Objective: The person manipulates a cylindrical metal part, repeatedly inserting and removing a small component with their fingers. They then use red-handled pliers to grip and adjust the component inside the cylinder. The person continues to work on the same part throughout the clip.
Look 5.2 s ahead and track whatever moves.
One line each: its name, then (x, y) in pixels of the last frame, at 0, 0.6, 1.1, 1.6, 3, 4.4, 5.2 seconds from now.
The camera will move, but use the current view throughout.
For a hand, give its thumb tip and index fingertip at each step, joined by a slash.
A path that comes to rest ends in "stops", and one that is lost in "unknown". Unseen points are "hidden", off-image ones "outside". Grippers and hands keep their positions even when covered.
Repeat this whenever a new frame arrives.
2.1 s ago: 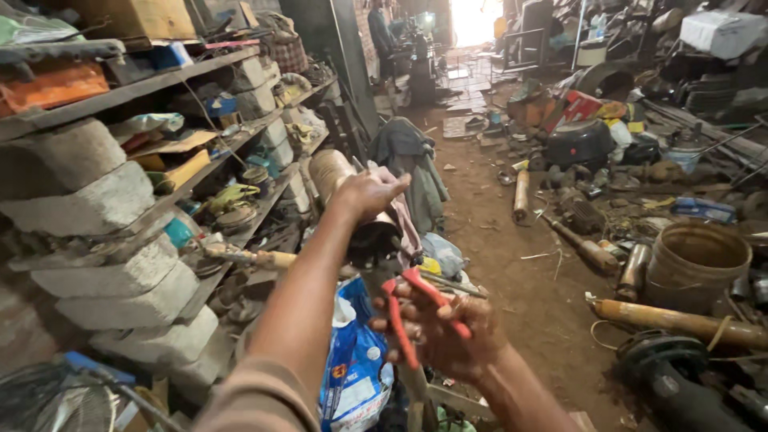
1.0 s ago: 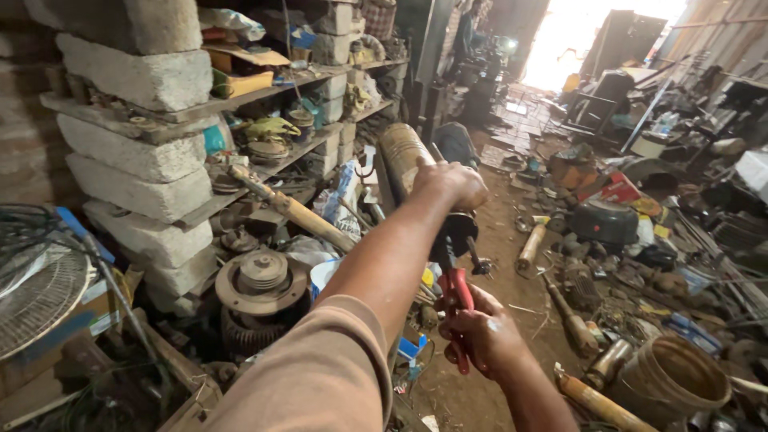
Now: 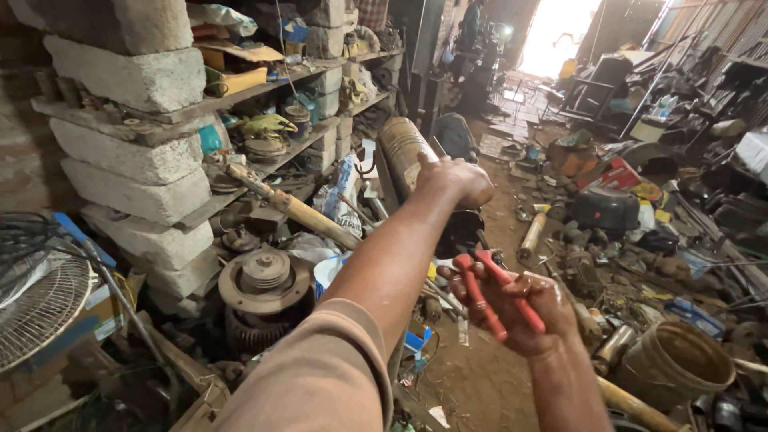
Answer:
red-handled pliers: (482, 274) (468, 290) (466, 273) (462, 279) (489, 365) (478, 280) (472, 300)
left hand: (477, 189)/(475, 179) (475, 189)/(473, 181) (479, 192)/(474, 182) (481, 191)/(479, 184) (485, 242)/(456, 211) (503, 232)/(490, 206) (481, 225)/(470, 204)
right hand: (511, 287)/(464, 258) (465, 329)/(450, 287) (507, 304)/(468, 259) (472, 302)/(447, 273) outside/(469, 350) (516, 309)/(460, 266) (497, 324)/(458, 289)

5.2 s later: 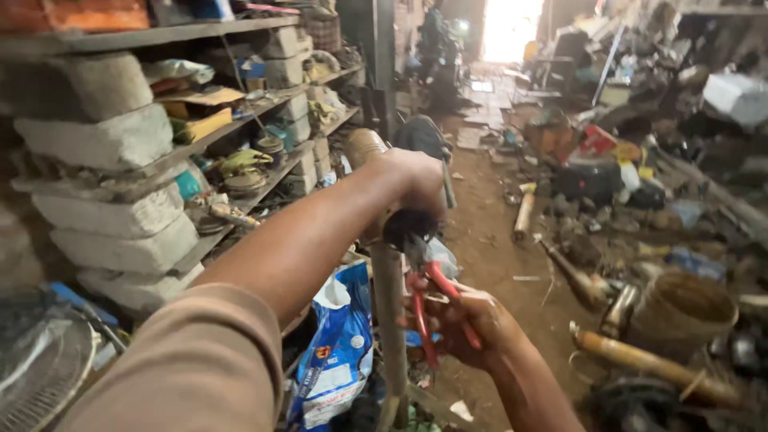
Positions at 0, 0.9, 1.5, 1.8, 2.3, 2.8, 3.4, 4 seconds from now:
red-handled pliers: (427, 286) (443, 239) (439, 236) (465, 247) (427, 272) (407, 277) (408, 265) (415, 262)
left hand: (429, 216)/(418, 199) (446, 160)/(428, 163) (440, 158)/(427, 164) (432, 169)/(423, 173) (423, 163)/(413, 167) (412, 175)/(420, 168) (411, 183)/(419, 181) (411, 187)/(416, 182)
right hand: (450, 303)/(416, 279) (449, 261)/(442, 259) (430, 247)/(433, 252) (438, 248)/(448, 251) (433, 295)/(410, 279) (447, 294)/(393, 264) (450, 278)/(408, 253) (449, 268)/(405, 249)

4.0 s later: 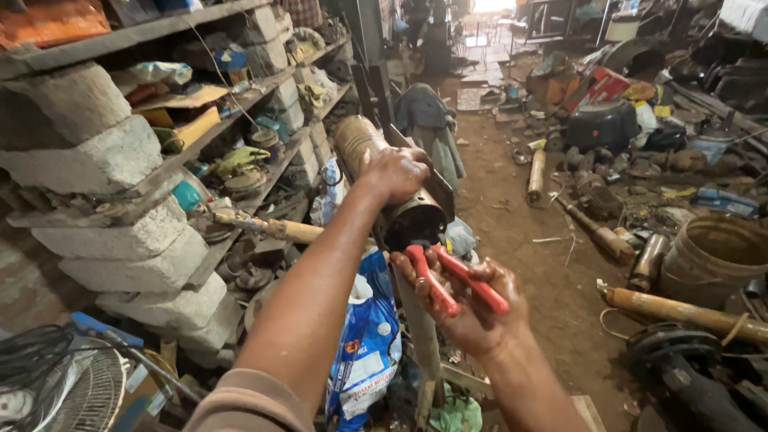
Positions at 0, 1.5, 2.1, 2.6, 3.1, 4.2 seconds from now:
red-handled pliers: (434, 264) (462, 249) (432, 255) (455, 272) (439, 263) (451, 276)
right hand: (474, 267)/(421, 249) (492, 278)/(466, 257) (461, 290)/(435, 256) (478, 292)/(447, 276) (480, 263)/(430, 242) (448, 318)/(440, 301)

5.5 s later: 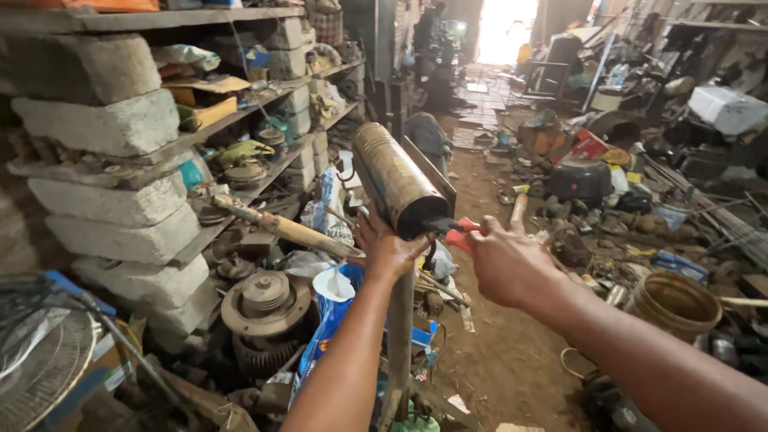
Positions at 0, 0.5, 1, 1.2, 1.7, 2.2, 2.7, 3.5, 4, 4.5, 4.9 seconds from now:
red-handled pliers: (461, 234) (463, 221) (459, 233) (460, 260) (432, 256) (431, 239) (438, 260) (436, 242) (431, 250) (426, 253) (440, 241)
left hand: (432, 239)/(366, 198) (410, 202)/(369, 164) (437, 173)/(435, 166) (419, 180)/(420, 178) (408, 177)/(410, 176) (410, 178)/(409, 177) (414, 174)/(413, 173) (418, 171)/(418, 173) (421, 170)/(419, 172) (409, 179)/(413, 177) (415, 171)/(420, 172)
right hand: (490, 271)/(469, 238) (468, 256)/(467, 224) (479, 264)/(479, 241) (477, 296)/(451, 271) (473, 276)/(413, 257) (460, 237)/(427, 231) (473, 290)/(430, 261) (472, 247)/(428, 231) (459, 264)/(428, 244) (445, 272)/(411, 250) (477, 255)/(431, 237)

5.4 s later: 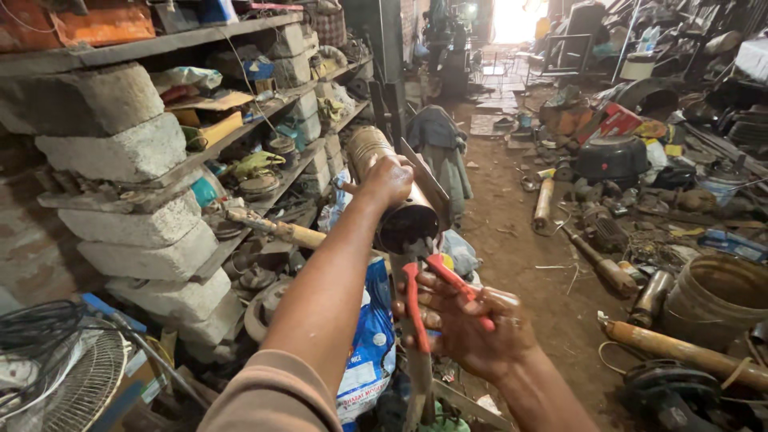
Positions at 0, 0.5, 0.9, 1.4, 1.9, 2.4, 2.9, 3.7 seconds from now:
red-handled pliers: (427, 276) (427, 253) (423, 257) (422, 304) (486, 343) (488, 351) (388, 141) (348, 156)
left hand: (409, 174)/(416, 169) (411, 174)/(421, 171) (407, 176)/(414, 176) (403, 173)/(411, 168) (432, 188)/(406, 159) (388, 243)/(368, 196) (420, 244)/(412, 252) (415, 268)/(412, 267)
right hand: (473, 310)/(419, 272) (466, 275)/(423, 244) (452, 272)/(423, 250) (438, 346)/(419, 316) (520, 390)/(482, 334) (530, 393)/(482, 354) (412, 167)/(394, 139) (366, 185)/(357, 152)

